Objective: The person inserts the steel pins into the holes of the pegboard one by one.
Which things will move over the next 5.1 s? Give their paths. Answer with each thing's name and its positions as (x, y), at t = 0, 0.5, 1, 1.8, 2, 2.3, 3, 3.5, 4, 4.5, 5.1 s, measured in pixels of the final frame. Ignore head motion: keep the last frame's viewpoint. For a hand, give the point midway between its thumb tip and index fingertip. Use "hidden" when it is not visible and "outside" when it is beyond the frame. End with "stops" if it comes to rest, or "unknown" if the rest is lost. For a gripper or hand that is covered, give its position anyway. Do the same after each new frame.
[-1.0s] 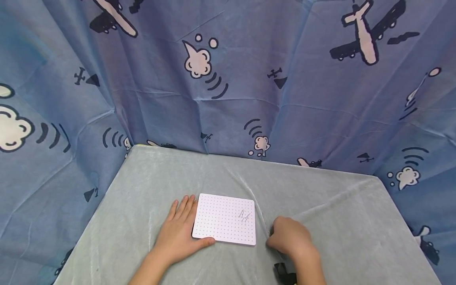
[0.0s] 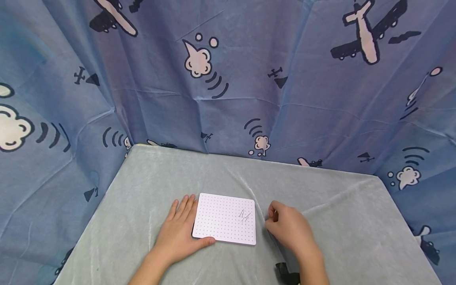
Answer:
thin steel pin: (267, 217) (259, 217) (251, 219) stops
right hand: (280, 221) (271, 217) (263, 219) (261, 221) (261, 221) (261, 221) (260, 222) (271, 219) (277, 226) (277, 230) (281, 236)

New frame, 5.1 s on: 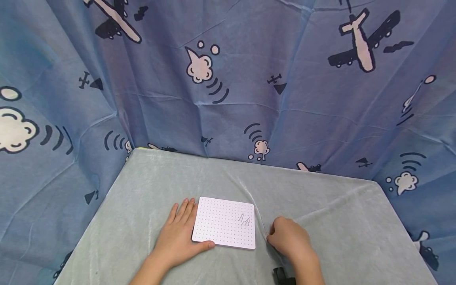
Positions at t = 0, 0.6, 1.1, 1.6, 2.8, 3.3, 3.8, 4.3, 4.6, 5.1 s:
thin steel pin: hidden hidden hidden (259, 216) (251, 219) stops
right hand: (280, 240) (280, 239) (280, 228) (271, 217) (261, 220) (260, 221) (259, 221) (267, 224) (277, 234) (279, 242)

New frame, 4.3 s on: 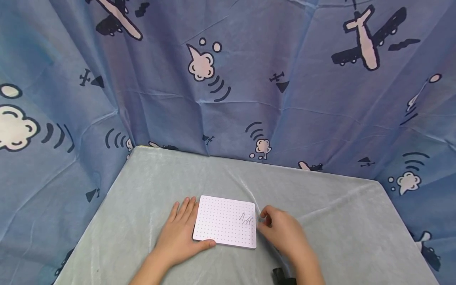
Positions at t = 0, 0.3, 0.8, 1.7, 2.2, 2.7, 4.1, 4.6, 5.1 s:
right hand: (268, 223) (278, 233) (280, 241) (279, 242) (280, 241) (279, 242) (267, 222) stops

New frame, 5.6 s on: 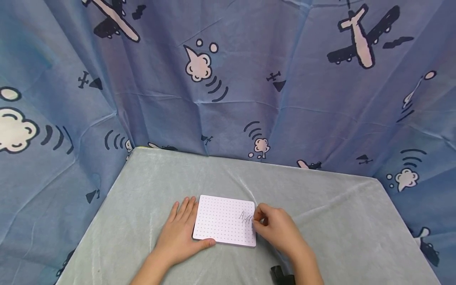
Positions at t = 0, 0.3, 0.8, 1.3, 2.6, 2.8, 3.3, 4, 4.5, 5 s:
thin steel pin: hidden hidden hidden hidden (261, 219) (260, 215) (252, 215) (241, 224) stops
right hand: (263, 221) (266, 217) (278, 216) (273, 222) (276, 221) (275, 218) (263, 217) (253, 226) stops

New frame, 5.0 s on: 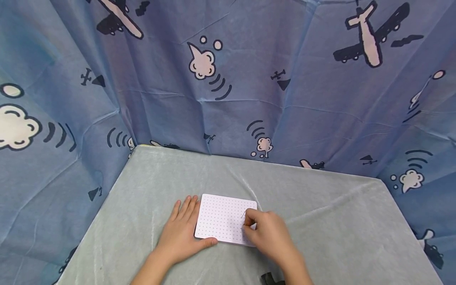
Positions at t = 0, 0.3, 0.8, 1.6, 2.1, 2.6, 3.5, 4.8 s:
right hand: (256, 228) (254, 228) (255, 226) (279, 216) (285, 239) (282, 240) (280, 237) unknown

